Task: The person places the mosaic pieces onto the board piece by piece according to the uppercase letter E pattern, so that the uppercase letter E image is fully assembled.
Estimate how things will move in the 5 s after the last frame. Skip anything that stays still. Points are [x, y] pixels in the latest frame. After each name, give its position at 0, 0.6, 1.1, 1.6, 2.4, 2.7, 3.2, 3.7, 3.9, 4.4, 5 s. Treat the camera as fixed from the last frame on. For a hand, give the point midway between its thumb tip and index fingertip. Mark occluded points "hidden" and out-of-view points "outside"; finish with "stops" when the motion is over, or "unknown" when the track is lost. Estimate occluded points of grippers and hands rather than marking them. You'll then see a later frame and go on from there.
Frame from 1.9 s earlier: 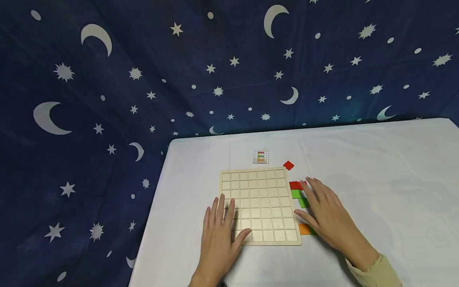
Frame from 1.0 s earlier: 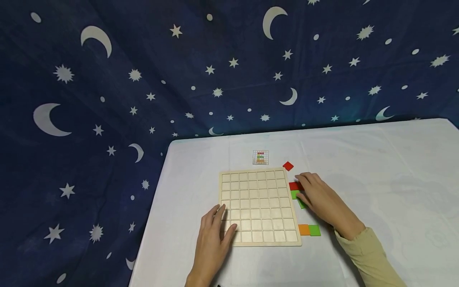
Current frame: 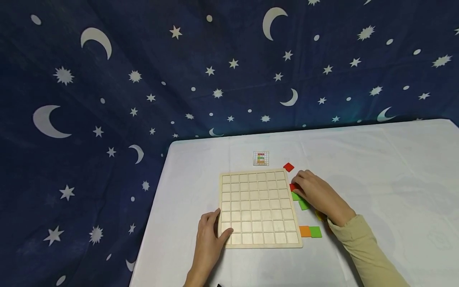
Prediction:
red square tile: [294, 187] [295, 188] [293, 188] [278, 186] [265, 185] stops
right hand: [296, 190] [296, 191] [295, 189] [279, 187] [266, 186] [264, 186] [264, 186] [277, 175] [282, 171] [289, 169] [292, 171]

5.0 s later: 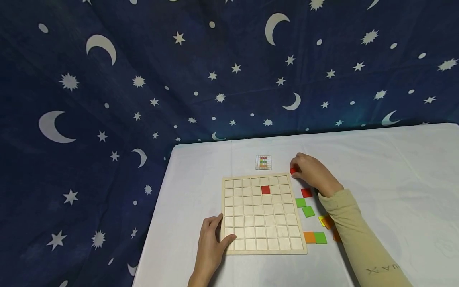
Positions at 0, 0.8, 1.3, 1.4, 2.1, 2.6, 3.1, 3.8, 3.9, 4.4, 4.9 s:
red square tile: [294, 170] [283, 174] [269, 181] [267, 181] [258, 187] stops
right hand: [295, 175] [284, 175] [270, 182] [268, 183] [258, 188] [257, 191] [261, 189] [284, 184] [287, 184] [302, 189] [307, 195]

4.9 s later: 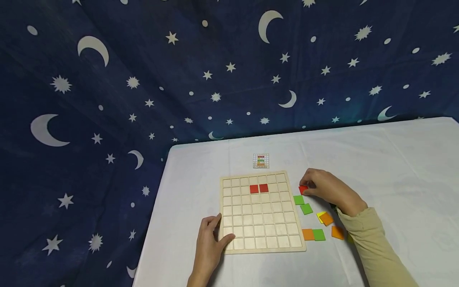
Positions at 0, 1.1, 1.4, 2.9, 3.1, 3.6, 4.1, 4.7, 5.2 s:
red square tile: [303, 190] [284, 187] [272, 186] [245, 190] stops
right hand: [304, 192] [285, 188] [273, 187] [244, 189] [244, 190] [245, 191] [254, 190] [274, 188] [289, 191]

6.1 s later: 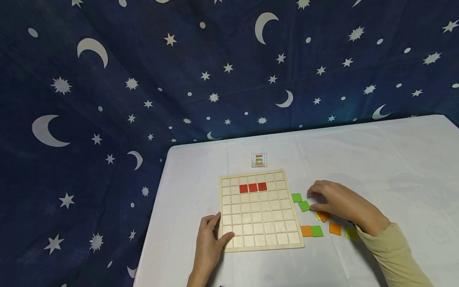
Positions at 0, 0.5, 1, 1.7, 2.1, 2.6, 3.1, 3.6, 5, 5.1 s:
yellow square tile: [318, 214] [318, 214] [319, 214] [317, 214] [305, 207] [289, 202] [274, 198] [260, 195] [244, 197] [244, 197]
right hand: [311, 205] [317, 217] [321, 220] [319, 216] [308, 209] [291, 202] [276, 198] [262, 196] [245, 197] [245, 197]

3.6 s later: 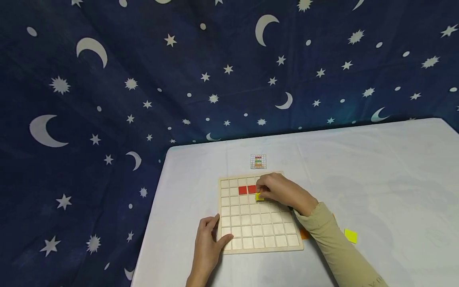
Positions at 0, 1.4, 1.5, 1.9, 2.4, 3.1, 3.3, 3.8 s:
yellow square tile: [259, 197] [243, 199] stops
right hand: [261, 198] [244, 199] [244, 199] [244, 199] [253, 197] [276, 195] [283, 196] [291, 200]

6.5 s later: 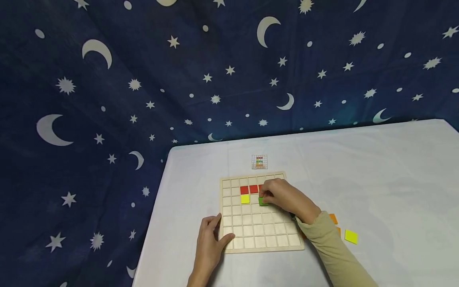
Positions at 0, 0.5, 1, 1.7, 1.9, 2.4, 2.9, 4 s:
green square tile: [263, 202] [250, 206] [245, 208] stops
right hand: [263, 203] [250, 208] [247, 210] [247, 209] [248, 206] [259, 202] [281, 203] [305, 215]

